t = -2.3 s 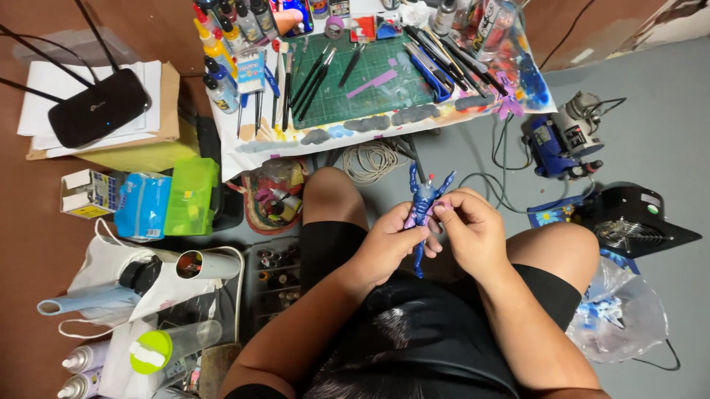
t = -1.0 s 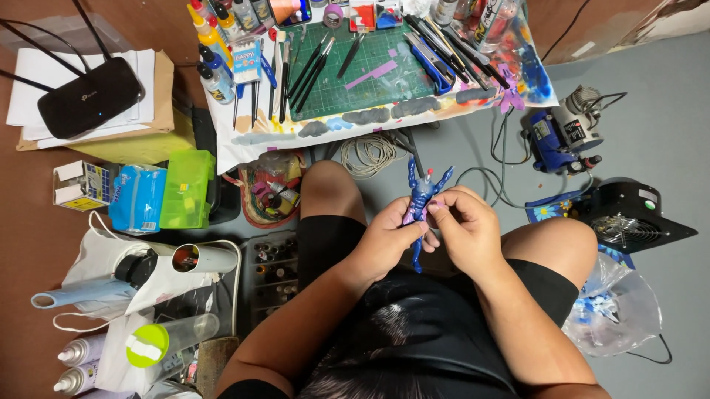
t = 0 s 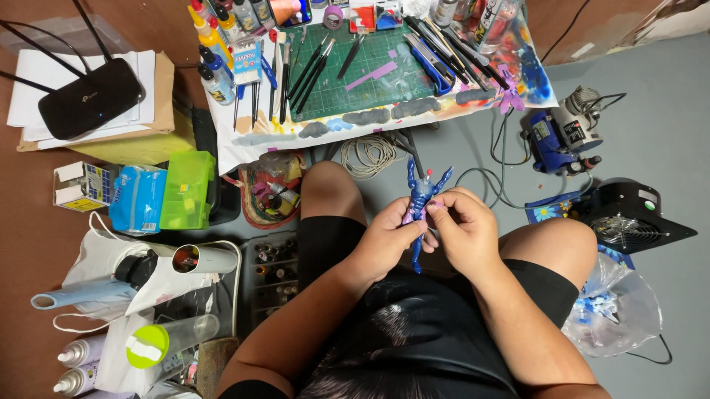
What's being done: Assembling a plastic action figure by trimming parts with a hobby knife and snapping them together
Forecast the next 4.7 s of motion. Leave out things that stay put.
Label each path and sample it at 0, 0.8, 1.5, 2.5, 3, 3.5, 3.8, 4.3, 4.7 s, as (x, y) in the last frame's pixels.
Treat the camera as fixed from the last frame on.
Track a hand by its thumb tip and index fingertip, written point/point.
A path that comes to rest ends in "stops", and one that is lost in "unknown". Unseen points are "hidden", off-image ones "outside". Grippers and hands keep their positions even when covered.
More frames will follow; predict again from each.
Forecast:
left hand: (426, 222)/(432, 203) (422, 214)/(431, 205) (420, 214)/(429, 211) (420, 213)/(428, 214) (422, 216)/(431, 216) (426, 218)/(435, 219) stops
right hand: (427, 205)/(426, 211) (424, 205)/(424, 209) (426, 207)/(426, 213) (429, 207)/(429, 209) (431, 209)/(431, 206) (437, 207)/(439, 202) stops

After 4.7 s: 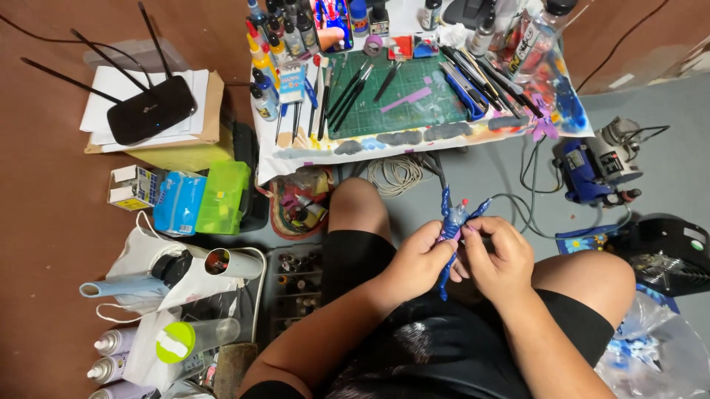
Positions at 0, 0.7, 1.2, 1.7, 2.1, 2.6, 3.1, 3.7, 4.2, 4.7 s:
blue action figure with purple masking tape: (450, 232) (452, 230) (452, 230) (452, 229) (451, 228) (454, 232) (447, 235) (446, 238) (448, 243) (449, 246)
left hand: (456, 240)/(463, 241) (458, 239)/(465, 241) (457, 240)/(466, 242) (456, 237)/(468, 235) (455, 236)/(466, 238) (457, 241)/(468, 241) (445, 242)/(463, 242) (439, 247)/(465, 245) (444, 247)/(469, 238) (446, 248)/(468, 244)
right hand: (468, 227)/(470, 227) (470, 226)/(471, 225) (469, 226)/(471, 225) (461, 233)/(472, 224) (464, 229)/(471, 225) (485, 230)/(474, 213) (510, 238)/(510, 223) (499, 242)/(500, 229) stops

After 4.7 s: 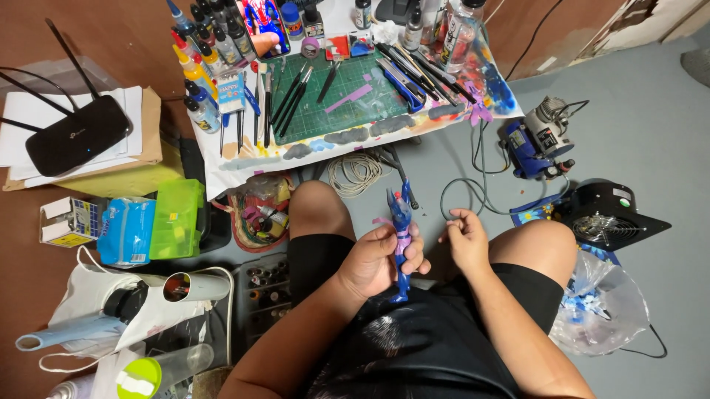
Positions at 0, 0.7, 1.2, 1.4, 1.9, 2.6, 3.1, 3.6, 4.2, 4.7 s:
blue action figure with purple masking tape: (402, 235) (405, 228) (412, 226) (418, 230) (423, 231) (426, 234) (426, 236) stops
left hand: (399, 237)/(419, 231) (407, 236)/(419, 229) (411, 237)/(423, 227) (417, 237)/(430, 228) (422, 239)/(437, 228) (425, 239)/(429, 237) (428, 242)/(431, 242) (428, 244)/(426, 245) stops
right hand: (454, 225)/(453, 213) (453, 225)/(452, 212) (451, 224)/(452, 212) (437, 236)/(443, 208) (427, 241)/(436, 211) (435, 237)/(442, 229) (440, 237)/(444, 233) stops

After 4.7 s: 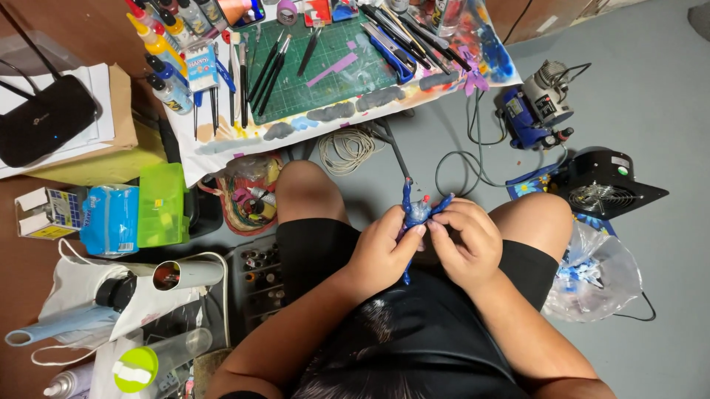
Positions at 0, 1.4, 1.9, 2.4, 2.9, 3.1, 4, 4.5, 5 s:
left hand: (419, 227)/(415, 228) (414, 225)/(414, 221) (415, 223)/(417, 222) (416, 219)/(423, 222) (416, 221)/(422, 220) (416, 222)/(421, 218) (414, 226)/(424, 222) (412, 222)/(422, 216) (407, 221)/(416, 206)
right hand: (432, 222)/(436, 218) (429, 222)/(432, 220) (427, 220)/(432, 220) (427, 217)/(432, 218) (426, 216)/(433, 220) (426, 217)/(433, 220) (430, 215)/(440, 214) (435, 214)/(441, 204) (425, 217)/(436, 201)

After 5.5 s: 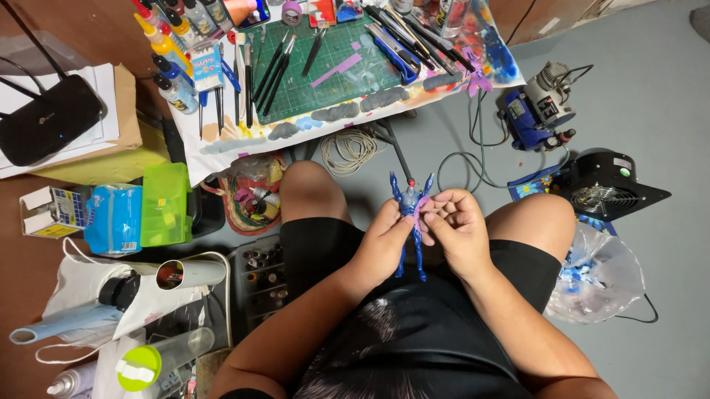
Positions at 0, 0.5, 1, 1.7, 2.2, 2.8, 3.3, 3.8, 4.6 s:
blue action figure with purple masking tape: (409, 214) (411, 215) (416, 216) (421, 218) (425, 219) stops
left hand: (413, 217)/(421, 206) (407, 213)/(419, 201) (412, 216)/(420, 196) (419, 220)/(426, 198) (421, 226)/(426, 203) stops
right hand: (428, 215)/(438, 199) (424, 216)/(437, 200) (420, 217)/(436, 193) (427, 217)/(436, 191) (433, 225)/(431, 190) stops

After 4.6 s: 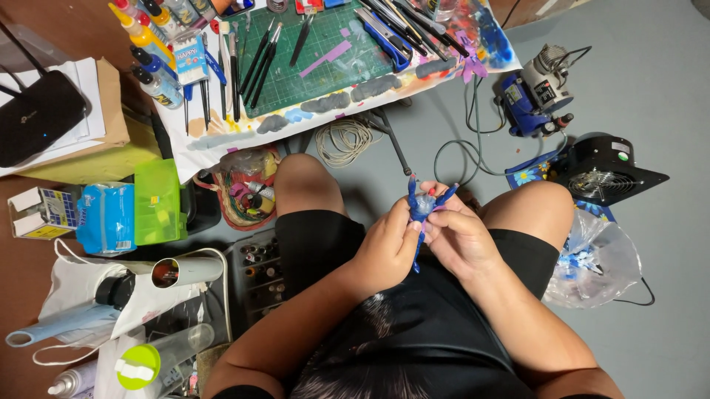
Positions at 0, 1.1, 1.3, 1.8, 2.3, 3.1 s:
right hand: (429, 218)/(423, 185) (443, 196)/(426, 193) (441, 197)/(431, 193) (432, 201)/(429, 194) (443, 190)/(424, 189) (422, 206)/(423, 190)

